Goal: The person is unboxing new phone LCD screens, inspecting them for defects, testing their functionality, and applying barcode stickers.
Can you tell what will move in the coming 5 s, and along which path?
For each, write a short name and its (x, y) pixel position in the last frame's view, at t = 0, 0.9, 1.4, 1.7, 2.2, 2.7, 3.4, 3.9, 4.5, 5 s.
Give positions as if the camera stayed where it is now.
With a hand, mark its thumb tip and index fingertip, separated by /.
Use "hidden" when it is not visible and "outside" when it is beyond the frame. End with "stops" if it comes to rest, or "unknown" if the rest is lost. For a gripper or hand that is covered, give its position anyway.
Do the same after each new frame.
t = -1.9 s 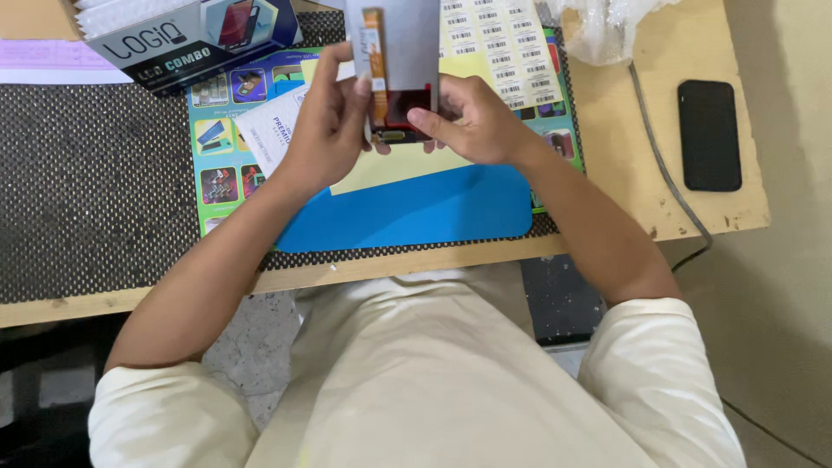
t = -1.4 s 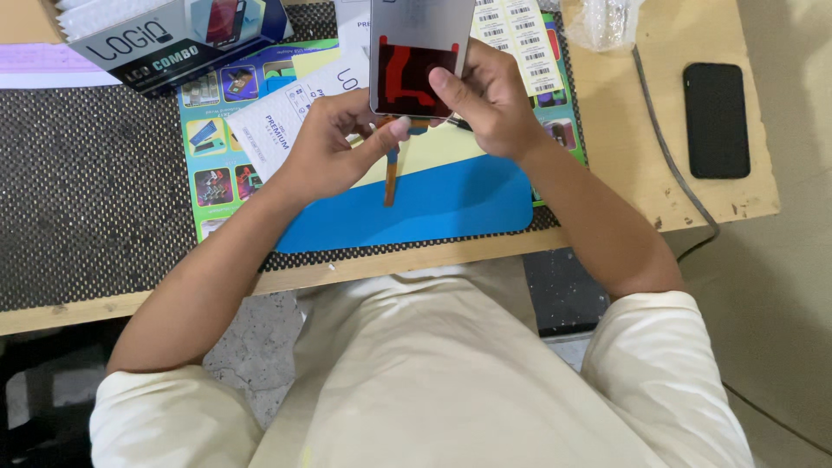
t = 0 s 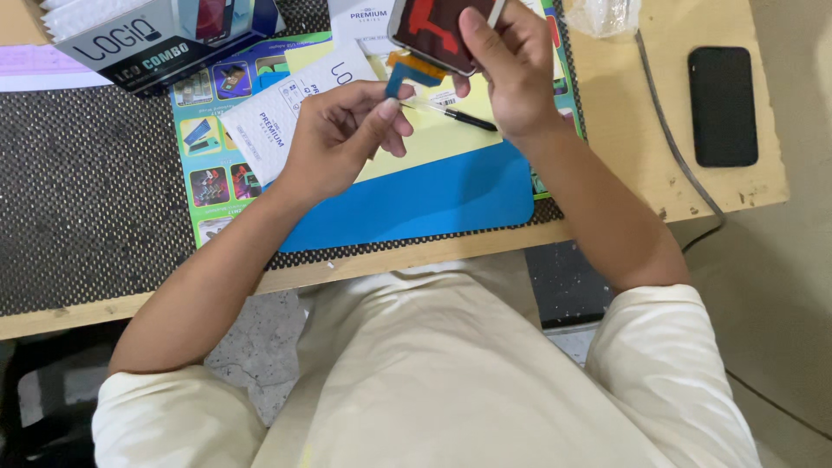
phone LCD screen with orange flex cable: (445, 21) (438, 13) (411, 14) (377, 63) (355, 53) outside (398, 19) outside outside (329, 10)
clear LOGIQ protective film: hidden hidden hidden hidden hidden outside (401, 19) (357, 45) (372, 67) (351, 102)
left hand: (393, 108)/(413, 92) (392, 181)/(392, 157) (400, 135)/(392, 111) (378, 108)/(397, 112) (286, 78)/(302, 82) (215, 35)/(224, 51) (381, 104)/(364, 47) (307, 59)/(289, 34) (303, 88)/(291, 30) (281, 107)/(280, 61)
right hand: (468, 25)/(458, 32) (453, 16)/(441, 26) (425, 55)/(411, 56) (408, 80)/(401, 118) (422, 69)/(392, 54) (436, 25)/outside outside (438, 89)/(444, 85) (491, 25)/(485, 24) (465, 85)/(464, 80)

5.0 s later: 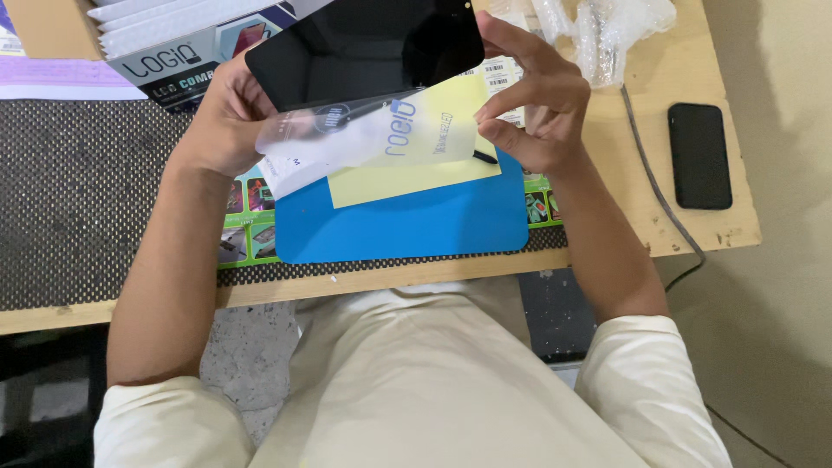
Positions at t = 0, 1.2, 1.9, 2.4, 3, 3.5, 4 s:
phone LCD screen with orange flex cable: (367, 49) (402, 112) (399, 67) (340, 52) (397, 69) stops
clear LOGIQ protective film: (377, 127) (404, 93) (423, 74) (411, 84) (418, 69) (396, 63) (398, 70)
left hand: (315, 128)/(318, 89) (319, 100)/(339, 126) (338, 83)/(356, 51) (349, 96)/(322, 30) (373, 113)/(359, 49) (367, 102)/(354, 50) (369, 111)/(361, 56)
right hand: (479, 120)/(478, 116) (500, 59)/(494, 71) (515, 56)/(516, 59) (516, 53)/(514, 52) (517, 29)/(517, 57) (403, 144)/(382, 125) (483, 46)/(462, 22)

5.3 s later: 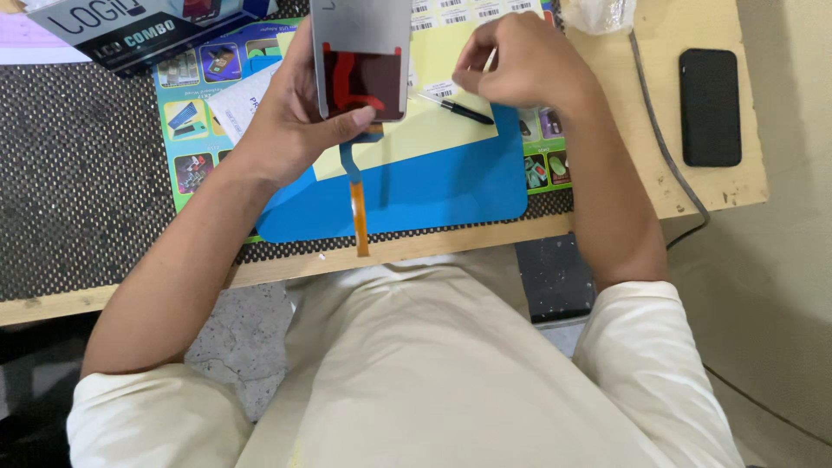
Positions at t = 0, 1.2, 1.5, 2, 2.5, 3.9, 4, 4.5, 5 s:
phone LCD screen with orange flex cable: (361, 39) (341, 25) (340, 31) (340, 40) (340, 26) (351, 21) (353, 19) (398, 29) (401, 43)
small white barcode sticker: (439, 91) (439, 91) (440, 91) (439, 90) (441, 90) (446, 68) (447, 45) (406, 43) (401, 49)
left hand: (370, 116)/(347, 13) (359, 89)/outside (362, 91)/(314, 1) (361, 88)/outside (359, 86)/outside (360, 93)/(332, 4) (362, 91)/(335, 5) (393, 121)/(383, 45) (399, 125)/(386, 58)
right hand: (458, 79)/(464, 77) (448, 100)/(462, 83) (447, 97)/(459, 81) (445, 97)/(459, 86) (451, 100)/(458, 86) (468, 56)/(470, 64) (469, 31)/(472, 42) (422, 45)/(431, 46) (429, 34)/(439, 5)

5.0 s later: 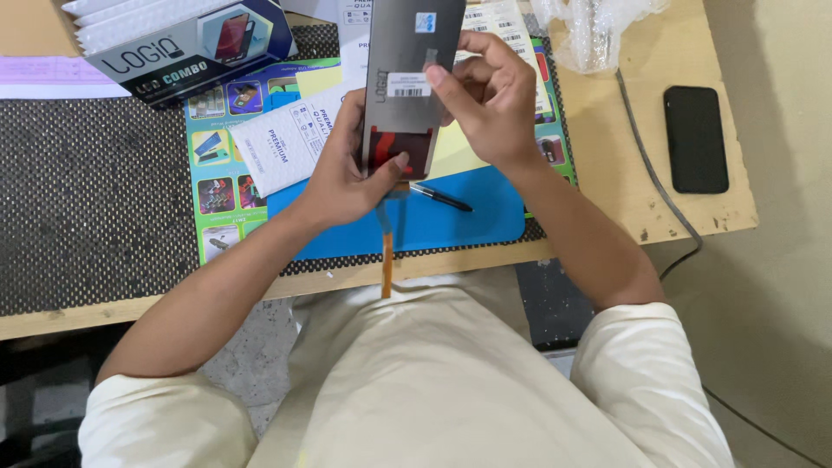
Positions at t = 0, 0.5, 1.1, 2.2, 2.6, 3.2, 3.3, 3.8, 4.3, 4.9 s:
phone LCD screen with orange flex cable: (408, 81) (341, 96) (331, 100) (383, 154) stops
black and clear pen: (432, 194) (432, 194) (456, 87) (447, 113) (435, 115) (433, 113) (433, 113) (437, 112) (440, 114) (421, 78)
small white barcode sticker: (408, 86) (342, 91) hidden (380, 153) stops
left hand: (405, 151)/(394, 93) (310, 72)/(338, 63) (341, 84)/(315, 55) (357, 136)/(327, 107) (365, 142)/(339, 108) (367, 143)/(340, 109) (366, 142)/(340, 110) (367, 142)/(341, 109) (368, 140)/(343, 104) (371, 184)/(336, 108)
right hand: (433, 73)/(441, 49) (406, 172)/(433, 161) (456, 127)/(464, 115) (408, 123)/(414, 126) (382, 123)/(402, 132) (386, 121)/(405, 131) (388, 120)/(406, 131) (391, 121)/(409, 131) (388, 116)/(407, 132) (424, 105)/(439, 89)

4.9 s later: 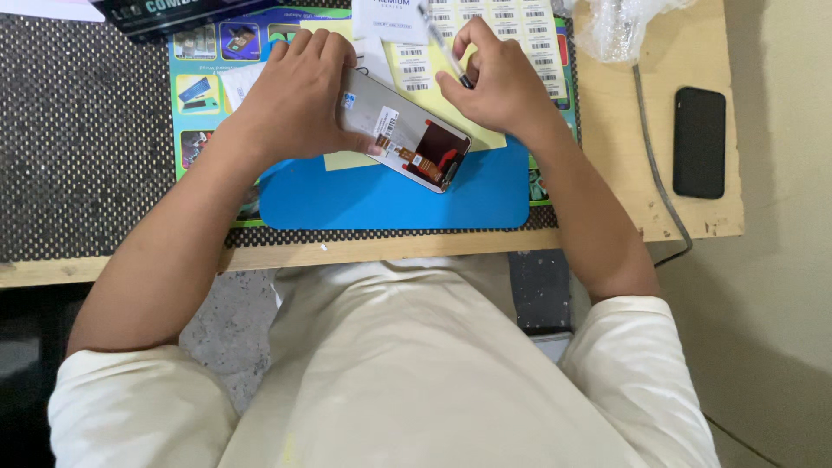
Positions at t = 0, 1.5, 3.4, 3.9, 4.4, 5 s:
phone LCD screen with orange flex cable: (393, 126) (445, 2) hidden hidden hidden hidden
white LOGIQ sleeve: (390, 18) (390, 18) outside outside outside outside
black and clear pen: (445, 47) (447, 108) stops
left hand: (376, 157)/(346, 69) (416, 94)/outside unknown
right hand: (441, 77)/(460, 62) (471, 42)/(496, 3) (422, 36)/(421, 32) (463, 29)/outside (472, 35)/outside (481, 38)/outside

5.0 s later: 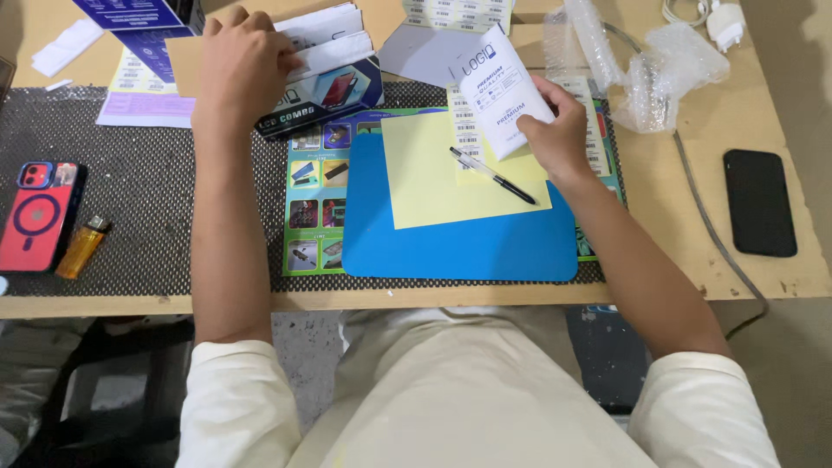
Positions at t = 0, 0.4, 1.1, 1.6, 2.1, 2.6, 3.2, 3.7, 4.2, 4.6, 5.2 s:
phone LCD screen with orange flex cable: hidden hidden hidden hidden hidden hidden (536, 81) (511, 139) (499, 112) (514, 110) (508, 103)
white LOGIQ sleeve: (498, 91) (497, 103) (491, 111) (556, 66) (504, 155) (414, 128) (448, 122) (404, 164) stops
left hand: (300, 60)/(293, 52) (309, 52)/(294, 49) (296, 51)/(288, 50) (328, 66)/(314, 31) (521, 228)/(497, 98) (466, 130)/(446, 78) (485, 160)/(443, 80) (473, 148)/(487, 148) (486, 170)/(482, 128) (486, 172)/(486, 190) (487, 175)/(503, 181)
right hand: (523, 121)/(530, 77) (535, 116)/(529, 87) (516, 113)/(526, 89) (538, 105)/(548, 78) (501, 160)/(467, 122) (500, 137)/(482, 125) (611, 70)/(589, 67) (567, 95)/(553, 113) (507, 145)/(501, 138) (537, 130)/(519, 104) (529, 130)/(507, 112)

